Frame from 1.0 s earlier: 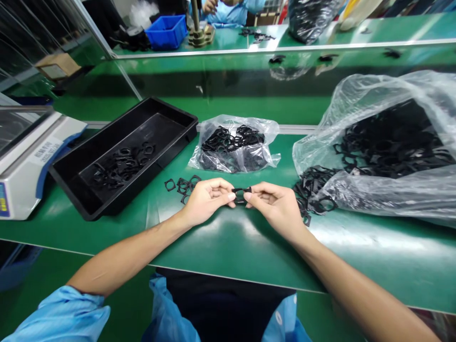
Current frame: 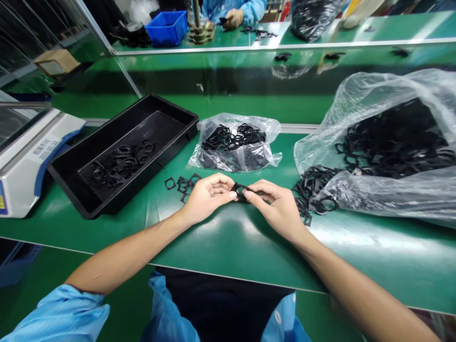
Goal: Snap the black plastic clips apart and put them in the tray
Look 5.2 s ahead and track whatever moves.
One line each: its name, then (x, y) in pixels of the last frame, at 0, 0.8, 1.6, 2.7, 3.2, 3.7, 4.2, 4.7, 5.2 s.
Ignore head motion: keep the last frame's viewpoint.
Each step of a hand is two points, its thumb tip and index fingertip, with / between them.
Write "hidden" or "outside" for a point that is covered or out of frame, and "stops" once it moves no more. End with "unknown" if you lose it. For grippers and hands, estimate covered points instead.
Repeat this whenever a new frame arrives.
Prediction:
black plastic clip: (241, 193) (239, 195) (239, 195) (238, 201) (241, 198) (240, 200) (238, 203) (241, 198) (241, 194)
left hand: (240, 194)/(232, 188) (240, 194)/(232, 188) (239, 193)/(234, 187) (234, 204)/(236, 191) (240, 197)/(237, 194) (240, 199)/(235, 197) (235, 205)/(237, 200) (243, 203)/(237, 200) (239, 193)/(237, 189)
right hand: (242, 191)/(242, 194) (239, 195)/(242, 203) (240, 194)/(242, 204) (240, 199)/(239, 205) (239, 195)/(243, 209) (239, 197)/(241, 206) (240, 200)/(238, 204) (239, 196)/(243, 205) (245, 194)/(245, 194)

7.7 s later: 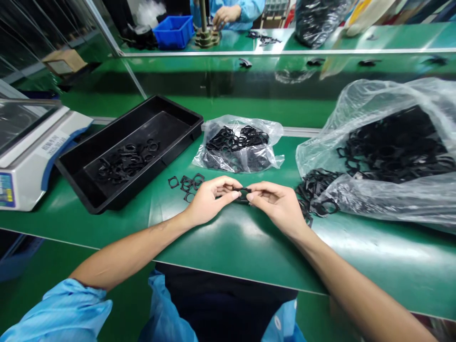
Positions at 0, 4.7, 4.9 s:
black plastic clip frame: hidden (290, 207) (276, 189)
left hand: (241, 194)/(240, 189) (151, 291)/(162, 271) (138, 323)/(154, 313)
right hand: (244, 194)/(245, 191) (293, 212)/(290, 212) (280, 189)/(277, 191)

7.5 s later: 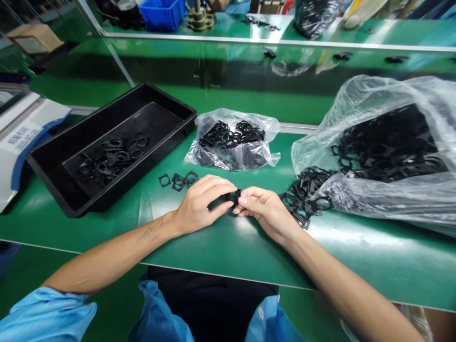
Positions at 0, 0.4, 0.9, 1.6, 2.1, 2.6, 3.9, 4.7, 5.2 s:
black plastic clip frame: (234, 199) (234, 199) (235, 196) (234, 198) (239, 210) (239, 207) (237, 205) (233, 197) (233, 201)
black square plastic ring: (233, 198) (233, 198) (233, 195) (234, 198) (238, 210) (238, 206) (236, 205) (233, 197) (233, 201)
left hand: (233, 200)/(238, 192) (232, 201)/(237, 191) (233, 200)/(236, 187) (225, 195)/(225, 198) (228, 207)/(230, 208) (226, 204)/(235, 205) (232, 204)/(230, 202) (233, 199)/(227, 193) (232, 201)/(231, 197)
right hand: (238, 198)/(240, 201) (239, 195)/(240, 200) (235, 197)/(243, 203) (237, 199)/(241, 204) (241, 211)/(251, 213) (241, 199)/(245, 206) (241, 205)/(244, 206) (233, 200)/(240, 199) (235, 198)/(240, 201)

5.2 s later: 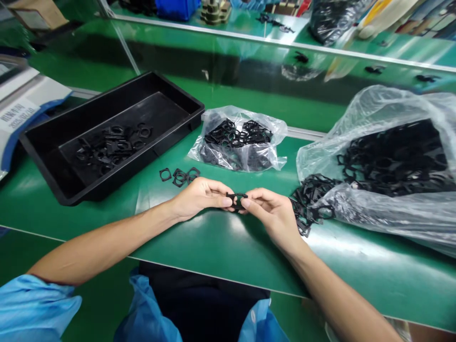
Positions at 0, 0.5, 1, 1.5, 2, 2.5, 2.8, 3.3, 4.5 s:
black plastic clip frame: (237, 202) (235, 203) (235, 210) (231, 211) (235, 209) (238, 198) (239, 201) (238, 202) (234, 192)
black square plastic ring: (237, 202) (235, 203) (235, 210) (231, 211) (235, 209) (238, 198) (239, 201) (238, 202) (234, 192)
left hand: (236, 203)/(234, 198) (236, 206)/(232, 199) (233, 210)/(227, 202) (234, 209)/(225, 202) (233, 208)/(229, 200) (237, 199)/(230, 194) stops
right hand: (240, 201)/(244, 203) (240, 200)/(244, 203) (240, 210)/(238, 207) (231, 227)/(235, 210) (237, 211)/(235, 210) (241, 199)/(239, 203) (242, 201)/(241, 205) (239, 200)/(240, 213) (238, 198)/(236, 199)

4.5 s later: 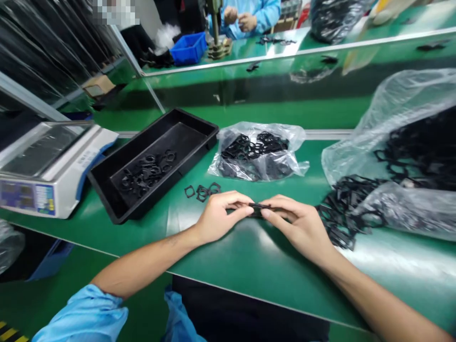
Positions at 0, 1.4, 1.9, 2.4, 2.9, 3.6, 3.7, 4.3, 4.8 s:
black plastic clip frame: (257, 209) (263, 216) (261, 215) (261, 209) (163, 163) hidden hidden hidden hidden
black square plastic ring: (257, 209) (263, 216) (261, 215) (261, 209) (163, 163) hidden hidden hidden hidden
black square plastic ring: hidden (217, 190) (217, 190) (217, 190) (217, 190) (219, 200) (228, 197) (250, 206) (256, 214)
black plastic clip frame: hidden hidden hidden hidden hidden hidden hidden (335, 213) (260, 215)
left hand: (260, 211)/(257, 209) (257, 207)/(258, 210) (260, 211)/(259, 210) (255, 208)/(255, 203) (158, 167)/(162, 165) (222, 202)/(223, 202) (231, 200)/(232, 201) (251, 209)/(254, 206) (253, 207)/(257, 207)
right hand: (262, 214)/(261, 216) (267, 217)/(272, 212) (267, 214)/(265, 213) (263, 209)/(266, 204) (257, 216)/(257, 217) (257, 226)/(253, 230) (255, 228)/(252, 230) (337, 213)/(330, 215) (257, 209)/(253, 205)

